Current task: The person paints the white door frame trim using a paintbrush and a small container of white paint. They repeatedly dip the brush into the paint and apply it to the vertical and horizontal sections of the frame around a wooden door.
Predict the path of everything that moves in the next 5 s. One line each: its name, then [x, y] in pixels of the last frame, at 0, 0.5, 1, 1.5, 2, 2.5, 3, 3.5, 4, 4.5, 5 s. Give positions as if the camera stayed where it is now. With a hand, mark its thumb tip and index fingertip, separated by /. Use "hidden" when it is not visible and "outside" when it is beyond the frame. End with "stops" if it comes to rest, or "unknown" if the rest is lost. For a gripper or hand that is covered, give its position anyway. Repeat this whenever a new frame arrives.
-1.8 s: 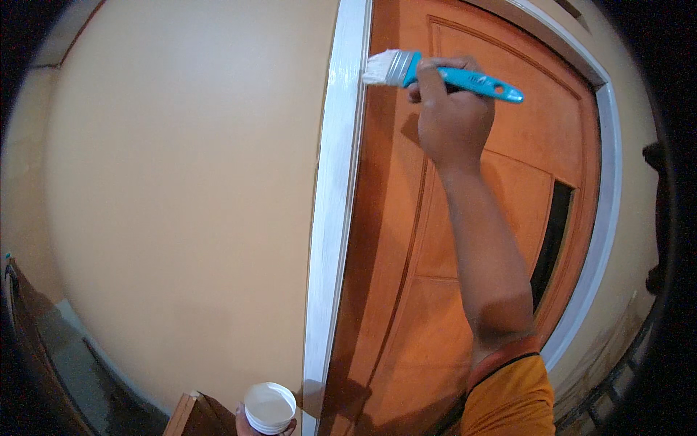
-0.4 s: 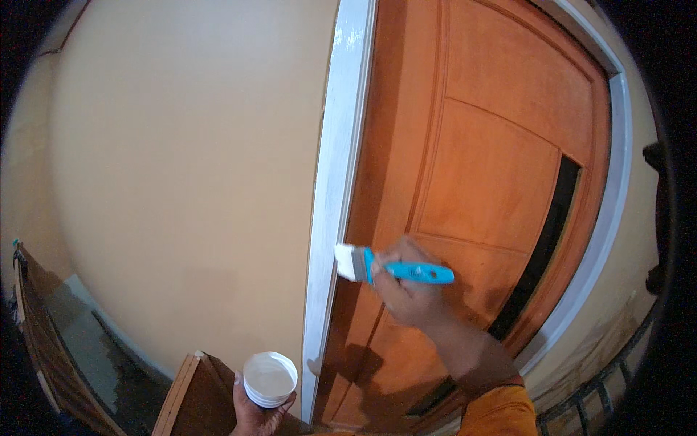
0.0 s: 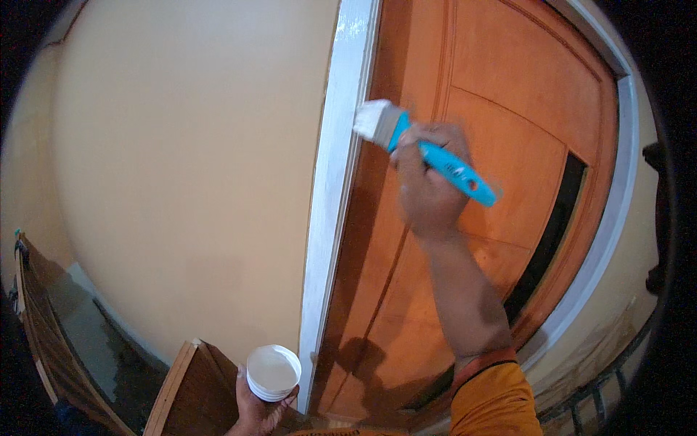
turquoise-handled paintbrush: [414, 144] [374, 286] [366, 219] [372, 316] [304, 362] [296, 320] [345, 314] [365, 310] [412, 227] [368, 291] [427, 106]
small white paint container: [273, 373] [275, 372] [277, 373] [280, 369] [294, 372] [288, 358] [292, 344] [310, 328] [312, 328] [295, 335] [286, 341]
left hand: [231, 366]/[270, 362] [235, 367]/[274, 360] [238, 367]/[276, 361] [241, 361]/[279, 354] [244, 344]/[288, 336] [240, 329]/[283, 325] [250, 327]/[291, 322] [270, 314]/[309, 311] [273, 312]/[310, 311] [255, 319]/[296, 318] [250, 324]/[288, 323]
right hand: [399, 145]/[402, 147] [366, 282]/[372, 285] [359, 220]/[364, 217] [368, 318]/[375, 310] [301, 378]/[292, 359] [293, 334]/[291, 323] [349, 305]/[348, 305] [376, 307]/[373, 303] [408, 222]/[420, 223] [366, 297]/[367, 298] [408, 119]/[410, 121]

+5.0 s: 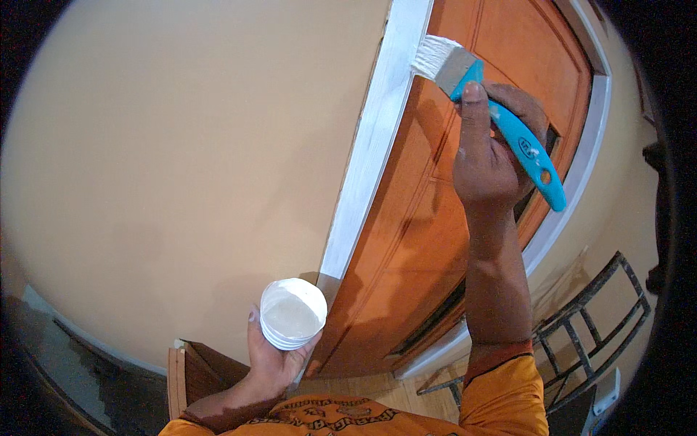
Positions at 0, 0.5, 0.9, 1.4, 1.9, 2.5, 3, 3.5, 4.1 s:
turquoise-handled paintbrush: [482, 101] [412, 228] [460, 53] [450, 90] [432, 151] outside [455, 64] [443, 82] [443, 98]
small white paint container: [292, 314] [286, 310] [284, 312] [282, 304] stops
left hand: [250, 306]/[287, 295] [242, 303]/[280, 292] [242, 305]/[279, 293] [236, 297]/[278, 287] stops
right hand: [461, 106]/[463, 109] [400, 226]/[406, 224] [435, 53]/[443, 51] [430, 88]/[438, 88] [420, 138]/[427, 146] outside [430, 60]/[436, 74] [424, 72]/[430, 74] [420, 94]/[427, 98]

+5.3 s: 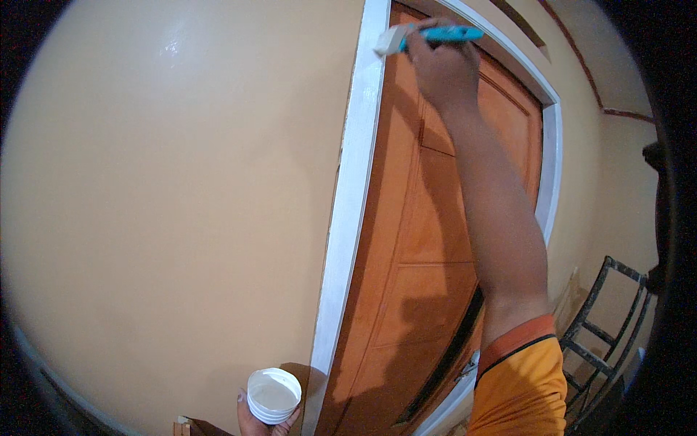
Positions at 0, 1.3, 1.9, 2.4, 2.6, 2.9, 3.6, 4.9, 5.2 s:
turquoise-handled paintbrush: [421, 37] [404, 153] [413, 4] [416, 87] [386, 213] [349, 340] [381, 409] [382, 148] [346, 284]
small white paint container: [273, 396] [271, 394] [263, 388] [262, 401] [264, 403] [262, 406] [258, 415] [246, 434] [255, 435]
left hand: [246, 394]/[267, 385] [241, 398]/[263, 386] [273, 403]/[256, 385] [253, 406]/[253, 389] [234, 401]/[258, 391] [222, 397]/[260, 393] [228, 415]/[252, 399] outside/[240, 423] [220, 433]/[249, 423]
right hand: [408, 36]/[412, 36] [390, 144]/[399, 154] [399, 2]/[409, 14] [400, 89]/[405, 80] [376, 215]/[380, 210] [342, 346]/[348, 341] [377, 409]/[378, 410] [373, 147]/[377, 146] [341, 286]/[346, 284]

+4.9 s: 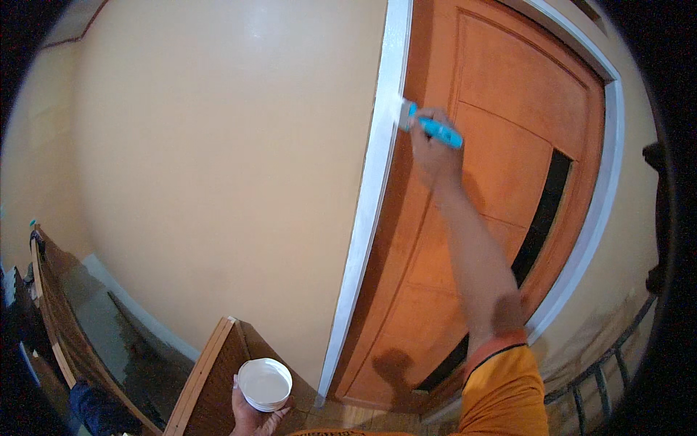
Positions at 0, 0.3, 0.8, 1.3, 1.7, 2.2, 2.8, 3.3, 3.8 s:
turquoise-handled paintbrush: [423, 122] [385, 256] [374, 390] [364, 413] [364, 418] [364, 420] [364, 422] [374, 418] [356, 395]
small white paint container: [265, 385] [272, 387] [271, 386] [276, 381] [283, 398] [280, 401] [291, 410] [288, 415] [277, 403]
left hand: [231, 381]/[263, 374] [241, 378]/[271, 375] [241, 376]/[274, 375] [252, 373]/[281, 373] [259, 387]/[288, 388] [252, 393]/[282, 394] [262, 399]/[292, 398] [252, 397]/[290, 400] [242, 380]/[279, 383]
right hand: [413, 121]/[418, 120] [380, 257]/[386, 256] [368, 391]/[373, 390] [355, 417]/[359, 417] [353, 422]/[356, 422] [352, 423]/[355, 422] [357, 426]/[362, 425] [370, 417]/[374, 417] [365, 396]/[366, 389]

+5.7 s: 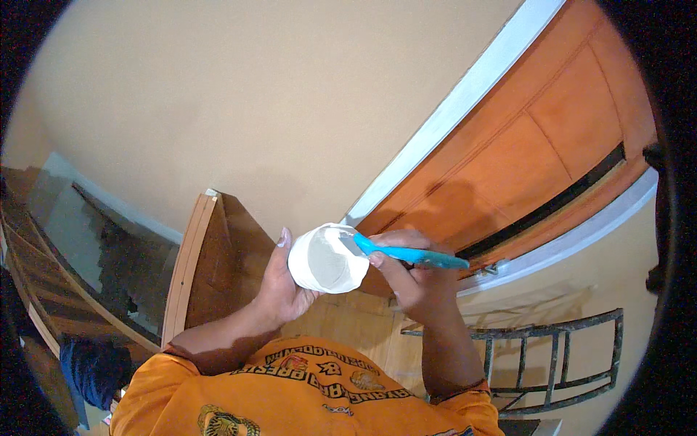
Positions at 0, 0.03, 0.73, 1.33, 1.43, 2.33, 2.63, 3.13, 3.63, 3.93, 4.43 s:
turquoise-handled paintbrush: [381, 251] [379, 250] [368, 258] [382, 244] [375, 248] [481, 139] [498, 111] [489, 114] [472, 131] [498, 114] [486, 104]
small white paint container: [328, 258] [328, 257] [320, 251] [305, 249] [303, 247] [296, 243] [304, 247] [312, 250] stops
left hand: [282, 230]/[332, 232] [282, 227]/[332, 230] [280, 224]/[326, 229] [271, 221]/[312, 228] [269, 220]/[310, 227] [263, 218]/[298, 227] [271, 221]/[307, 229] [278, 227]/[315, 230] [279, 231]/[316, 229] [279, 231]/[318, 225] [280, 225]/[318, 237]
right hand: [377, 259]/[379, 250] [373, 258]/[374, 248] [353, 266]/[355, 254] [382, 240]/[378, 237] [382, 243]/[376, 241] [484, 151]/[495, 149] [505, 120]/[517, 117] [492, 123]/[506, 121] [471, 140]/[484, 134] [498, 126]/[517, 124] [484, 110]/[501, 111]

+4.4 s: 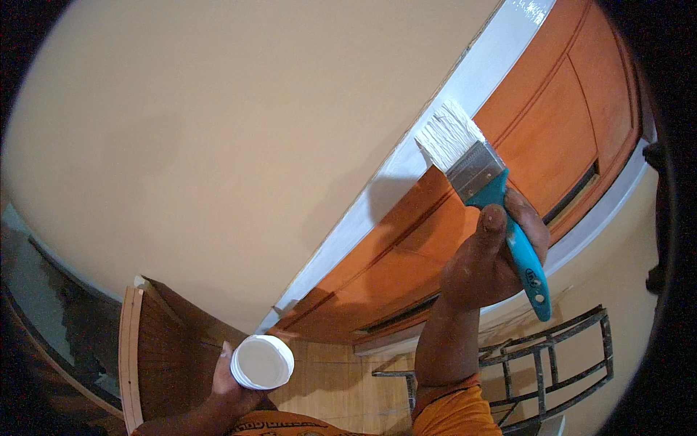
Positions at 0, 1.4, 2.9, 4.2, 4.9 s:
turquoise-handled paintbrush: [490, 198] [443, 227] [390, 273] [403, 271] [372, 278]
small white paint container: [262, 362] [260, 372] [249, 386] [243, 395] [245, 398]
left hand: [221, 339]/[267, 339] [219, 350]/[263, 349] [207, 363]/[250, 363] [200, 370]/[245, 372] [202, 374]/[244, 376]
right hand: [492, 213]/[509, 204] [437, 231]/[452, 221] [384, 276]/[393, 274] [397, 271]/[412, 269] [361, 283]/[374, 275]

